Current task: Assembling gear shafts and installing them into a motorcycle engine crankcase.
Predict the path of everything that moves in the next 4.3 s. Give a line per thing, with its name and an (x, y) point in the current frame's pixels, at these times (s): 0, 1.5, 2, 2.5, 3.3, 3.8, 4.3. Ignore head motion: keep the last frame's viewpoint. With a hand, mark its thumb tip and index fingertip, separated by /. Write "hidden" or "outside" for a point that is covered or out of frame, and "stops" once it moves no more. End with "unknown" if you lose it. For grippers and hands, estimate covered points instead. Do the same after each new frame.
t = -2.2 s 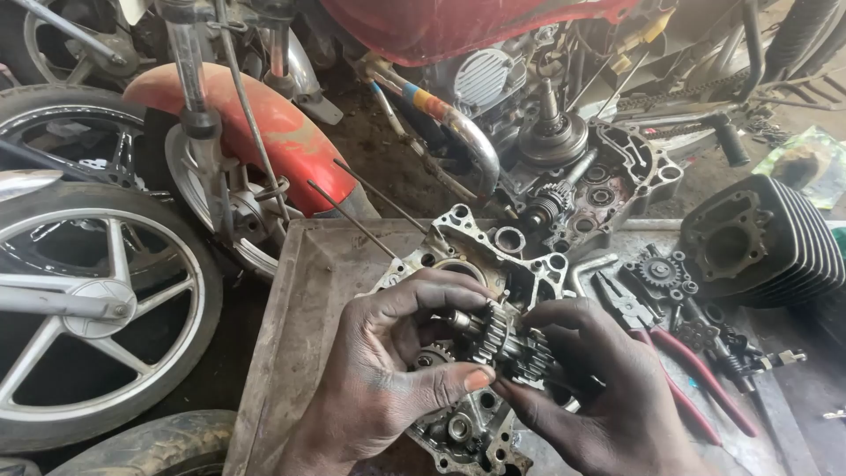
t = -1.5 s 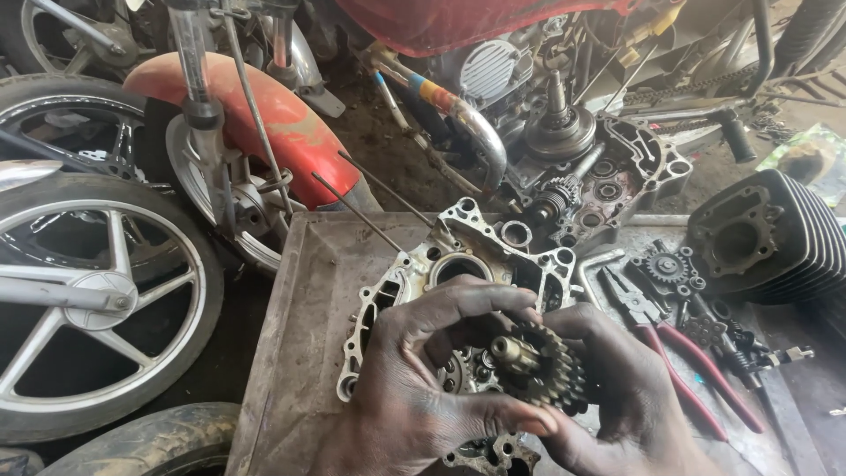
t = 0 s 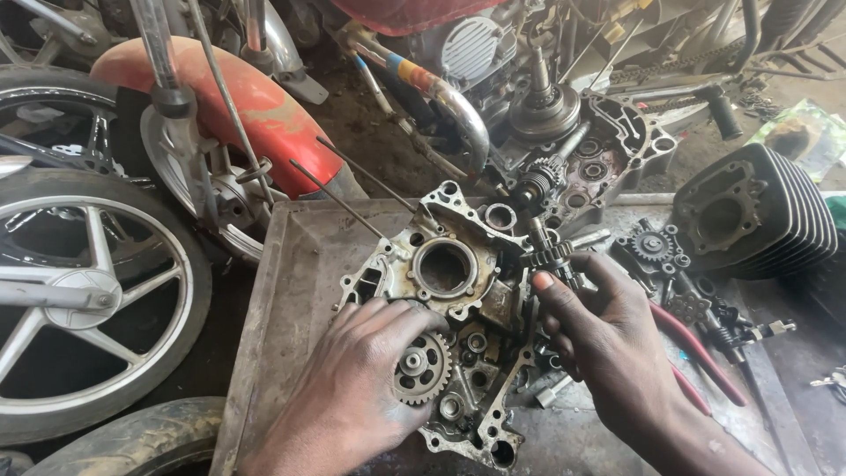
splined transmission gear shaft: (555, 262) (538, 273) (538, 270) (520, 316) (522, 317) (469, 273) (297, 295)
left hand: (427, 408)/(442, 330) (440, 395)/(422, 334) (422, 407)/(451, 330) (479, 384)/(468, 292) (367, 298)/(374, 264) (407, 277)/(435, 251) (254, 223)/(298, 238)
right hand: (537, 276)/(538, 273) (524, 283)/(528, 282) (523, 285)/(528, 292) (511, 353)/(499, 300) (492, 351)/(515, 291) (450, 321)/(469, 266) (458, 308)/(386, 319)

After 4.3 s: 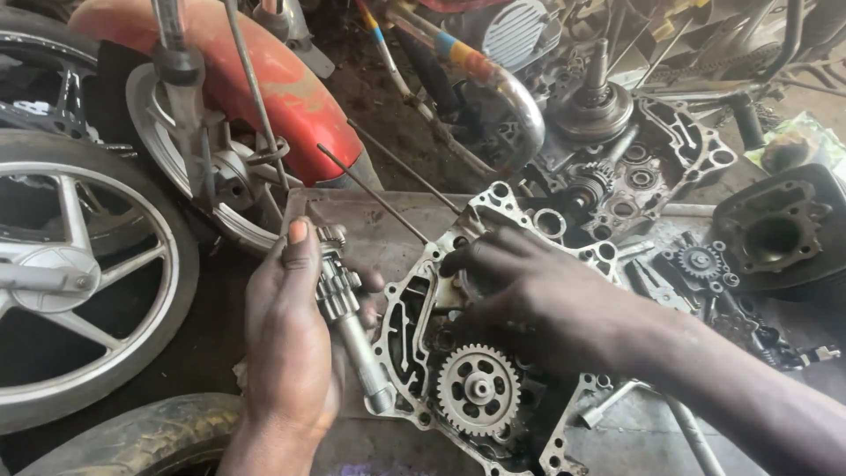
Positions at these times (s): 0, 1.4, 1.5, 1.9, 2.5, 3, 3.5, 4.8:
splined transmission gear shaft: (344, 307) (453, 338) (469, 354) (491, 367) (473, 369) (473, 367) (503, 394) (468, 360)
small steel pinion gear: hidden (561, 326) (564, 358) (557, 358) (538, 364) hidden hidden (491, 302)
thin metal washer: hidden hidden hidden hidden (600, 361) (584, 367) (591, 373) (549, 390)
left hand: (299, 223)/(343, 240) (521, 337)/(492, 327) (544, 354)/(511, 340) (578, 384)/(536, 353) (538, 384)/(516, 357) (530, 372)/(511, 358) (551, 407)/(543, 375) (447, 330)/(455, 266)
right hand: (513, 324)/(437, 334) (577, 379)/(563, 346) (578, 408)/(565, 370) (569, 410)/(563, 376) (633, 374)/(609, 373) (588, 376)/(576, 364) (597, 376)/(569, 368) (558, 403)/(548, 377)

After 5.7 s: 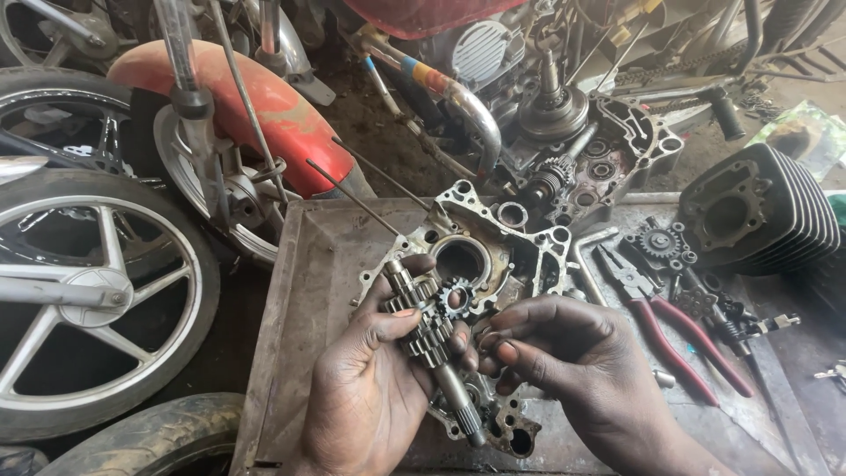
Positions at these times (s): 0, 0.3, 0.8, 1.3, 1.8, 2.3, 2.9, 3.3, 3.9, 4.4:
splined transmission gear shaft: (431, 341) (439, 355) (452, 357) (475, 368) (476, 368) (467, 375) (475, 384) (475, 378) (486, 386) (484, 380)
small steel pinion gear: (456, 297) (483, 320) (512, 312) (501, 332) (496, 338) (493, 362) (502, 375) (498, 369) (509, 377) (508, 369)
thin metal washer: (490, 342) hidden hidden hidden hidden hidden hidden hidden hidden (590, 366)
left hand: (412, 314)/(427, 265) (448, 343)/(460, 275) (474, 363)/(489, 286) (501, 396)/(508, 285) (485, 402)/(497, 268) (453, 424)/(496, 269) (473, 428)/(515, 285) (468, 423)/(503, 275) (505, 437)/(521, 286) (511, 415)/(500, 348)
right hand: (500, 354)/(493, 332) (526, 330)/(497, 313) (534, 320)/(532, 308) (515, 361)/(518, 334) (531, 361)/(514, 315) (526, 390)/(492, 347) (525, 407)/(497, 360) (526, 394)/(496, 373) (527, 422)/(508, 342) (633, 250)/(554, 276)

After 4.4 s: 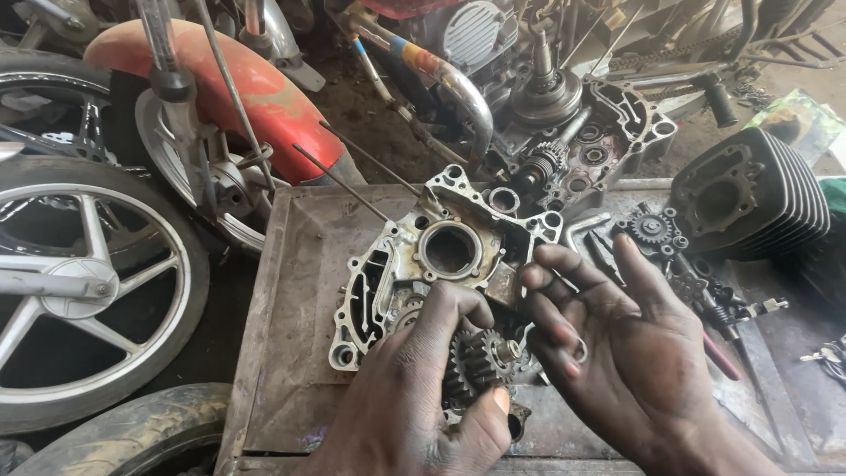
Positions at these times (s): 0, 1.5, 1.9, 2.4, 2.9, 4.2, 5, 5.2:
splined transmission gear shaft: (469, 365) (489, 369) (460, 341) (493, 279) (481, 284) (461, 290) (505, 306) (493, 300)
small steel pinion gear: (493, 354) (505, 351) (477, 326) (510, 265) (501, 276) (484, 281) (472, 254) (469, 247)
thin metal washer: (576, 350) hidden (495, 307) (529, 260) (526, 274) (499, 270) (503, 240) hidden
left hand: (496, 400)/(486, 333) (542, 368)/(520, 334) (506, 343)/(490, 316) (532, 291)/(509, 254) (516, 305)/(493, 254) (503, 305)/(501, 259) (494, 254)/(490, 249) (503, 255)/(467, 239)
right hand: (621, 233)/(542, 260) (540, 294)/(537, 285) (521, 334)/(505, 317) (542, 278)/(539, 258) (527, 295)/(517, 272) (521, 307)/(498, 273) (467, 415)/(520, 235) (464, 365)/(499, 227)

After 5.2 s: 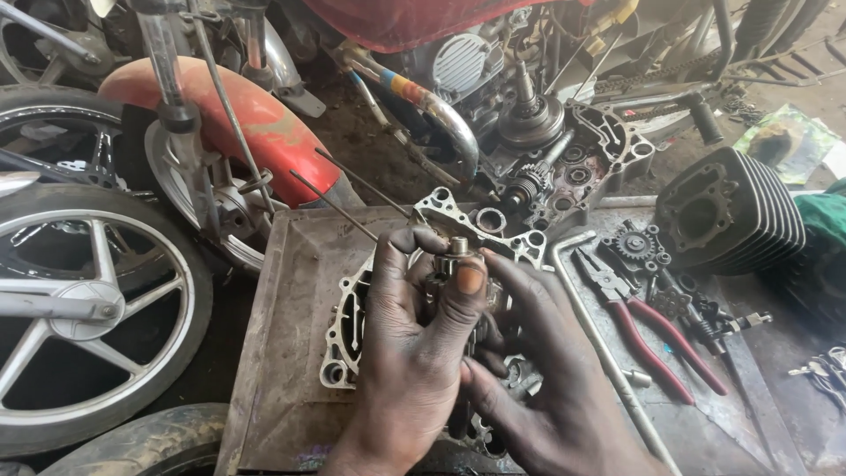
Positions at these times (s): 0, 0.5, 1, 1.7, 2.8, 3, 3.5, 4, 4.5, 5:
splined transmission gear shaft: (473, 317) (491, 281) (488, 275) (432, 268) (430, 285) (431, 279) (420, 290) (389, 235) (296, 277) (316, 277)
small steel pinion gear: (449, 268) (471, 240) (449, 258) (398, 268) hidden hidden hidden hidden hidden hidden
left hand: (478, 276)/(449, 260) (463, 256)/(457, 240) (423, 256)/(432, 257) (396, 281)/(394, 257) (386, 309)/(397, 218) (381, 272)/(377, 229) (370, 244)/(397, 251) (385, 251)/(360, 220) (287, 233)/(292, 238) (306, 238)/(310, 238)
right hand: (447, 380)/(479, 249) (497, 325)/(490, 345) (506, 305)/(565, 346) (452, 276)/(448, 272) (445, 265)/(463, 279) (445, 261)/(463, 276) (426, 276)/(442, 288) (405, 266)/(412, 260) (402, 304)/(393, 287) (394, 322)/(391, 327)

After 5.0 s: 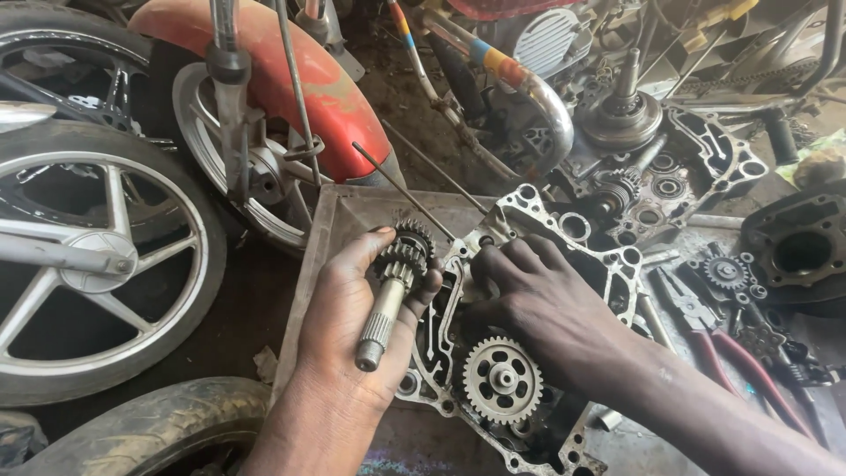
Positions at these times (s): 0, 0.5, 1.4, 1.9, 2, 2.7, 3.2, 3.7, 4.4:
splined transmission gear shaft: (397, 279) (431, 283) (587, 327) (511, 346) (494, 349) (546, 293) (582, 304) (575, 301) (570, 295)
small steel pinion gear: hidden hidden (600, 307) (532, 282) (509, 280) (515, 241) (548, 262) (535, 259) (530, 253)
thin metal washer: hidden hidden (593, 288) (551, 275) (543, 273) (483, 255) (540, 251) (522, 254) (519, 249)
left hand: (390, 233)/(393, 233) (431, 234)/(440, 224) (582, 349)/(570, 286) (502, 305)/(544, 253) (475, 298)/(521, 255) (504, 266)/(512, 226) (526, 285)/(533, 266) (531, 290)/(509, 270) (522, 280)/(504, 277)
right hand: (470, 335)/(461, 338) (492, 315)/(490, 313) (634, 324)/(597, 305) (560, 424)/(545, 265) (527, 439)/(529, 262) (565, 357)/(560, 299) (605, 347)/(589, 292) (599, 340)/(608, 275) (600, 336)/(600, 277)

